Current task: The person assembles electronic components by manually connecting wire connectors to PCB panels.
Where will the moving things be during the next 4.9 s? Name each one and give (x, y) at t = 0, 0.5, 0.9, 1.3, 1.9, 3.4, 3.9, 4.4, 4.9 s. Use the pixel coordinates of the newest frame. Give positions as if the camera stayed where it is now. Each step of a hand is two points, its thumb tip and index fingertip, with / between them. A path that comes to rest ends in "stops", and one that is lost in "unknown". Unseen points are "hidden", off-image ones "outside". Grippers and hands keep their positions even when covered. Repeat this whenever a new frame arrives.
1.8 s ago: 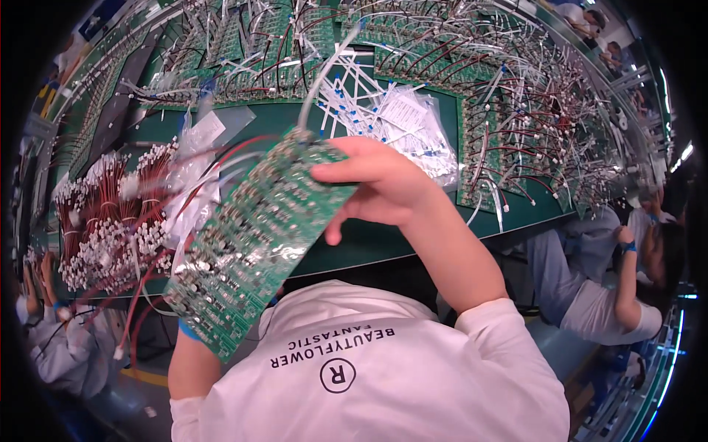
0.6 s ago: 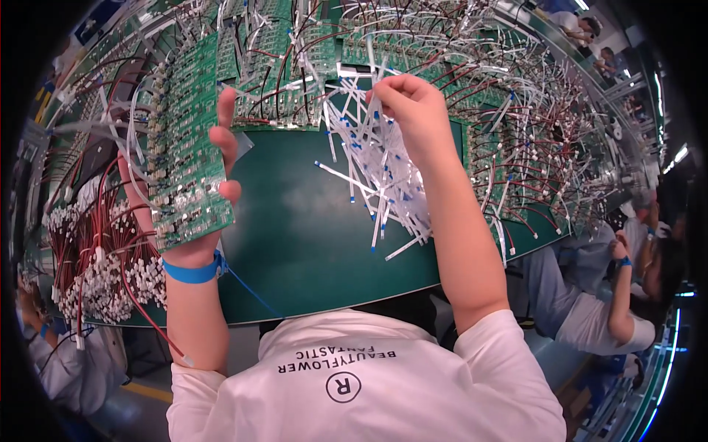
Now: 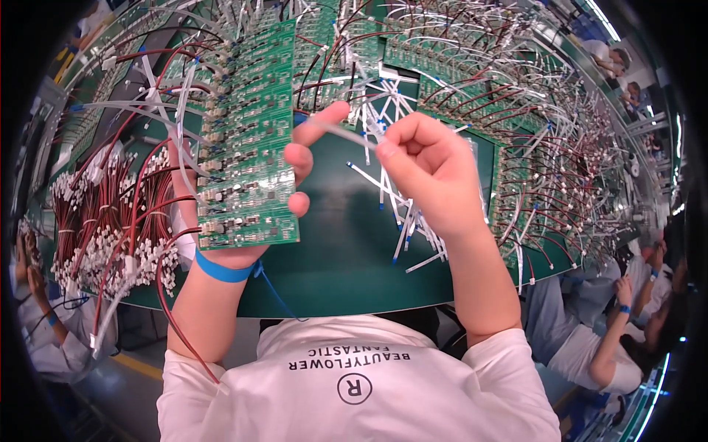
green PCB panel with wires: (250, 138) (257, 148) (266, 145) (264, 169) (277, 142) (266, 147) (262, 258) (282, 317) (304, 258)
white ribbon cable with blue tips: (341, 133) (347, 155) (351, 161) (355, 167) (361, 177) (363, 179) hidden hidden hidden
left hand: (184, 129)/(287, 77) (180, 137)/(296, 106) (194, 131)/(321, 130) (252, 133)/(347, 132) (214, 126)/(319, 117) (210, 133)/(285, 96) (190, 240)/(291, 214) (197, 225)/(310, 244) (242, 292)/(263, 259)
right hand: (379, 151)/(383, 148) (391, 148)/(400, 147) (354, 233)/(362, 153) (388, 192)/(387, 172) (380, 192)/(377, 171) (386, 181)/(387, 178) (351, 214)/(331, 163) (347, 252)/(323, 235) (418, 179)/(388, 173)

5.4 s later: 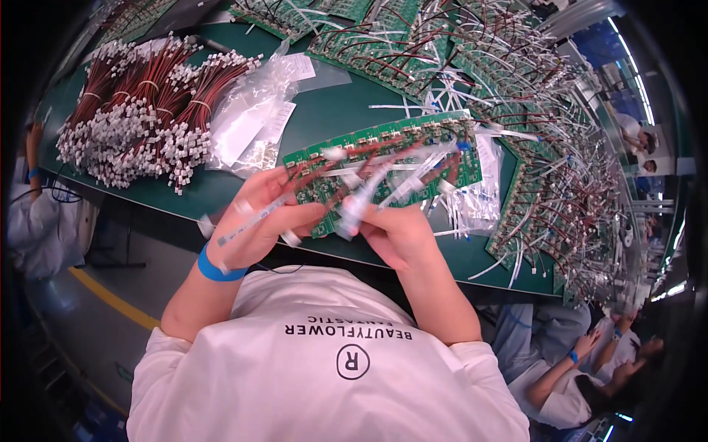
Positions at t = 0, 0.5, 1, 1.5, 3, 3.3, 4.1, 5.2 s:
green PCB panel with wires: (384, 171) (403, 172) (410, 164) (411, 155) (336, 131) stops
small wired PCB strip: hidden hidden hidden hidden (307, 220) (318, 238) (346, 234) (349, 208)
small wired PCB strip: hidden hidden hidden hidden (328, 217) (335, 231) (369, 232) (372, 210)
left hand: (318, 203)/(327, 177) (332, 203)/(334, 178) (332, 178)/(330, 168) (341, 175)/(340, 153) (306, 222)/(316, 203) (323, 240)/(332, 211) (352, 234)/(361, 213) (354, 210)/(352, 200)
right hand: (352, 203)/(352, 169) (360, 202)/(365, 172) (357, 189)/(372, 155) (356, 169)/(372, 152) (323, 223)/(328, 228) (337, 222)/(326, 225) (372, 211)/(344, 230) (366, 218)/(373, 206)

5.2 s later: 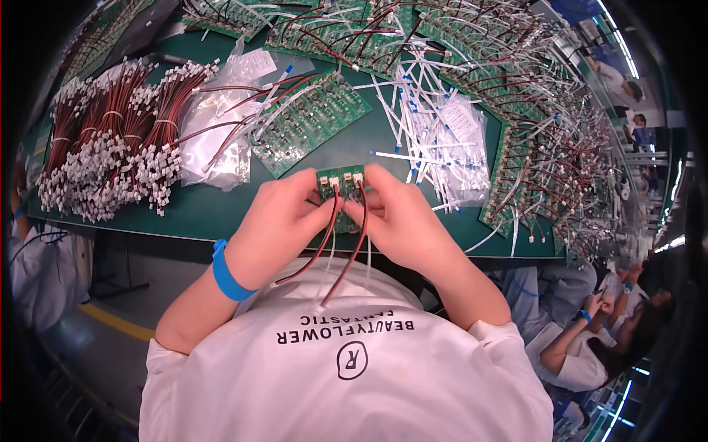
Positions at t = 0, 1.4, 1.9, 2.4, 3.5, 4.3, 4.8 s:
green PCB panel with wires: (308, 123) (308, 123) (308, 123) (308, 123) (286, 114) (197, 40) (275, 156)
small wired PCB strip: (331, 199) (341, 172) (332, 176) (360, 143) (315, 150) (315, 150) hidden
small wired PCB strip: (353, 199) (362, 173) (401, 158) (378, 145) (363, 137) stops
left hand: (335, 201)/(332, 190) (343, 157)/(340, 165) (342, 164)/(344, 154) (376, 183)/(383, 147) (213, 95)/(222, 88) unknown
right hand: (349, 207)/(355, 193) (363, 161)/(376, 161) (397, 146)/(400, 151) (373, 132)/(365, 137) (406, 119)/(400, 99) (459, 91)/(466, 73) (356, 168)/(323, 139)

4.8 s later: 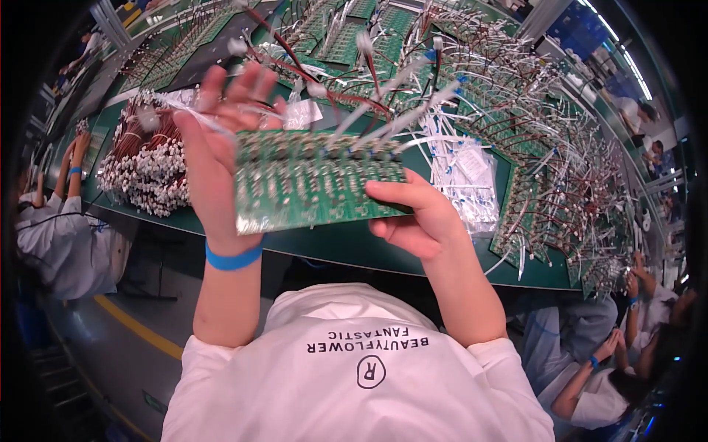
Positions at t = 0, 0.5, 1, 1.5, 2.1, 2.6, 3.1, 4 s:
green PCB panel with wires: (321, 180) (366, 200) (366, 200) (377, 200) (375, 205) (397, 191) (400, 210) (412, 190)
bunch of wired PCB strips: hidden hidden hidden (299, 193) (309, 208) (318, 194) (331, 196) (354, 198)
left hand: (186, 120)/(231, 84) (307, 203)/(315, 182) (311, 203)/(328, 193) (305, 186)/(318, 173) (335, 206)/(339, 188) (329, 192)/(337, 178) (366, 216)/(375, 194) (358, 213)/(361, 187)
right hand: (377, 187)/(356, 169) (412, 207)/(394, 177) (408, 201)/(387, 179) (404, 202)/(387, 176) (403, 209)/(381, 184) (411, 200)/(394, 173) (405, 208)/(384, 188) (384, 212)/(388, 191)

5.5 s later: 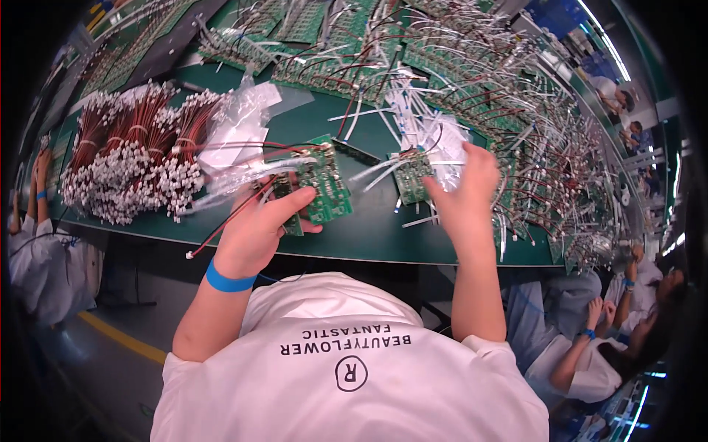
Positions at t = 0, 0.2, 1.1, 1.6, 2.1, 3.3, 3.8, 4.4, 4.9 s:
green PCB panel with wires: (413, 177) (413, 177) (413, 177) (413, 177) (416, 175) (374, 183) (371, 184) (368, 182) (367, 174)
bunch of wired PCB strips: (310, 186) (333, 204) (311, 231) (277, 174) (268, 167) (331, 177) (333, 181) (342, 172) (337, 167)
left hand: (309, 190)/(310, 169) (333, 213)/(334, 194) (320, 245)/(326, 233) (278, 153)/(288, 151) (258, 141)/(293, 135) (355, 188)/(359, 160) (358, 186)/(360, 158) (362, 185)/(368, 160) (368, 185)/(370, 162)
right hand: (426, 176)/(462, 146) (367, 204)/(370, 216) (350, 205)/(338, 241) (281, 168)/(307, 179) (417, 180)/(436, 175) (385, 161)/(366, 172) (391, 157)/(363, 175) (402, 160)/(371, 177) (376, 151)/(358, 165)

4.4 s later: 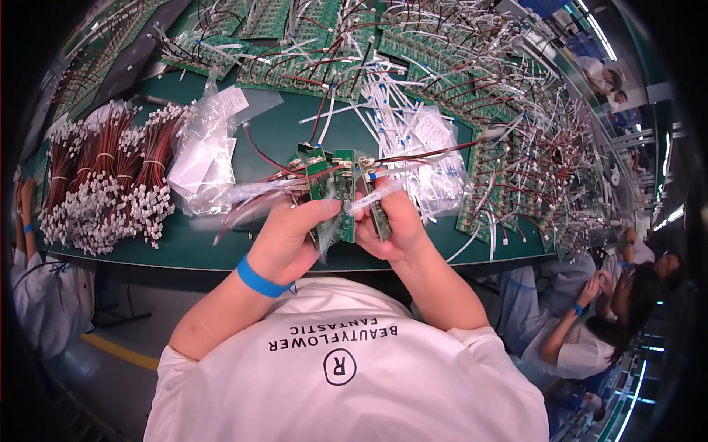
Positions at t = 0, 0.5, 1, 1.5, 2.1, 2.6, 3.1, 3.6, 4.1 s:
green PCB panel with wires: (345, 197) (343, 187) (340, 166) (327, 135) (318, 133) (327, 134) (329, 129) (329, 128) (327, 137)
bunch of wired PCB strips: (315, 190) (310, 184) (304, 164) (290, 129) (285, 128) (302, 130) (301, 127) (301, 128) (306, 143)
left hand: (338, 205)/(344, 173) (345, 203)/(346, 175) (328, 191)/(332, 174) (292, 171)/(309, 154) (311, 152)/(307, 134) (329, 152)/(325, 139) (337, 146)/(334, 133) (334, 138)/(329, 130) (326, 130)/(322, 117)
right hand: (381, 171)/(348, 191) (351, 162)/(334, 176) (350, 184)/(349, 170) (340, 161)/(354, 160) (343, 149)/(356, 150) (344, 148)/(357, 148) (344, 142)/(356, 142) (348, 141)/(358, 137) (383, 116)/(373, 125)

